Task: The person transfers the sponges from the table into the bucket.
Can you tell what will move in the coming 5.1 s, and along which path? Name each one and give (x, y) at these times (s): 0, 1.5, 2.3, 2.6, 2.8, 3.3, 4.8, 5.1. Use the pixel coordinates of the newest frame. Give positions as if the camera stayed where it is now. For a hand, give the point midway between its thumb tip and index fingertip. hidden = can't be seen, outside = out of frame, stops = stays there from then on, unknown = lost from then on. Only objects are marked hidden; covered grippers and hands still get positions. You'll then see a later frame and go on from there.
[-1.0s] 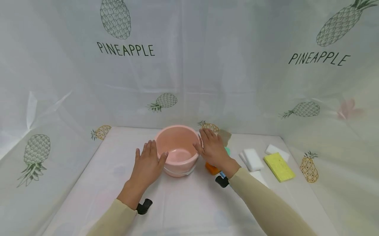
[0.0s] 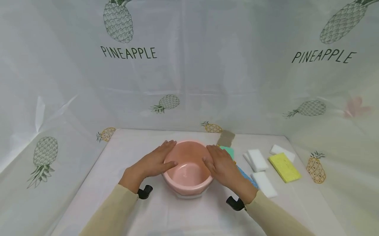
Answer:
blue sponge: (242, 175) (242, 175) (242, 175) (236, 180) (237, 180) (242, 177) (192, 149) (186, 156)
left hand: (176, 154) (163, 160) unknown
right hand: (206, 154) (241, 172) (247, 186) (250, 189) (250, 190) (256, 187) (202, 153) (194, 159)

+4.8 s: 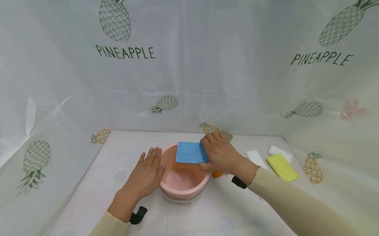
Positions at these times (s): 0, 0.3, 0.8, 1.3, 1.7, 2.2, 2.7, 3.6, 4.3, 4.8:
blue sponge: (193, 153) (187, 159) (183, 165) (182, 170) (184, 180) stops
right hand: (202, 156) (194, 161) (188, 167) (186, 170) (186, 167) (213, 148) (264, 153) (293, 179) (292, 180) (293, 177)

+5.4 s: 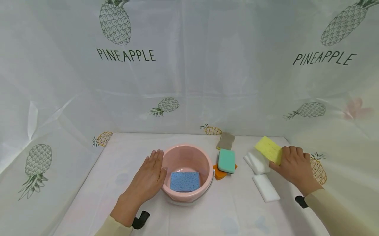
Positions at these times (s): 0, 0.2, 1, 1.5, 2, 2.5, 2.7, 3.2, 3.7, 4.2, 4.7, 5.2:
yellow sponge: (271, 151) (255, 143) (190, 154) (183, 168) (183, 168) (183, 176) (184, 179) stops
right hand: (282, 161) (268, 151) (200, 158) (192, 168) (189, 169) (191, 171) (192, 169) (223, 141) (232, 155) (223, 166) (235, 169) (236, 174)

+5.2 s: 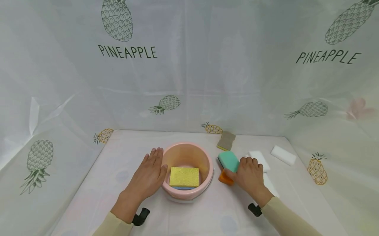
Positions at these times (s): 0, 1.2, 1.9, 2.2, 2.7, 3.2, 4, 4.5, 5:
mint green sponge: (229, 162) (218, 139) (188, 158) (184, 162) (183, 164) (183, 164) (184, 170) stops
right hand: (237, 173) (227, 144) (193, 159) (188, 163) (186, 164) (185, 164) (193, 158) (226, 152) (236, 151)

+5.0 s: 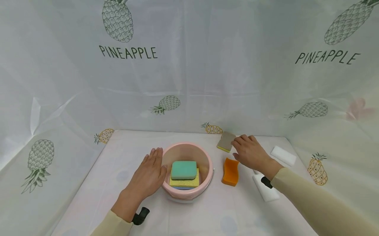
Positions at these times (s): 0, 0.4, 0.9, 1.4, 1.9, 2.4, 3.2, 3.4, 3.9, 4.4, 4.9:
gray and yellow sponge: (226, 142) (224, 142) (226, 140) (229, 141) (231, 142) (229, 142) (210, 135) (196, 147) (184, 161) (183, 165) (184, 166)
right hand: (236, 151) (229, 145) (219, 151) (234, 147) (236, 150) (236, 150) (219, 142) (205, 149) (190, 162) (189, 165) (189, 167)

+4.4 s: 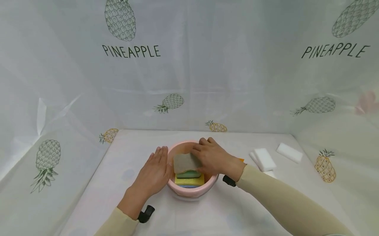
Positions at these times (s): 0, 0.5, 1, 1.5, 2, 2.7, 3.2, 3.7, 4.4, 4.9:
orange sponge: (241, 161) (241, 161) (241, 161) (241, 161) (241, 161) (239, 167) (240, 157) (241, 150) (213, 140) (193, 152)
right hand: (194, 163) (194, 166) (224, 148) (244, 154) (239, 158) (244, 163) (247, 161) (249, 155) (220, 145) (202, 155)

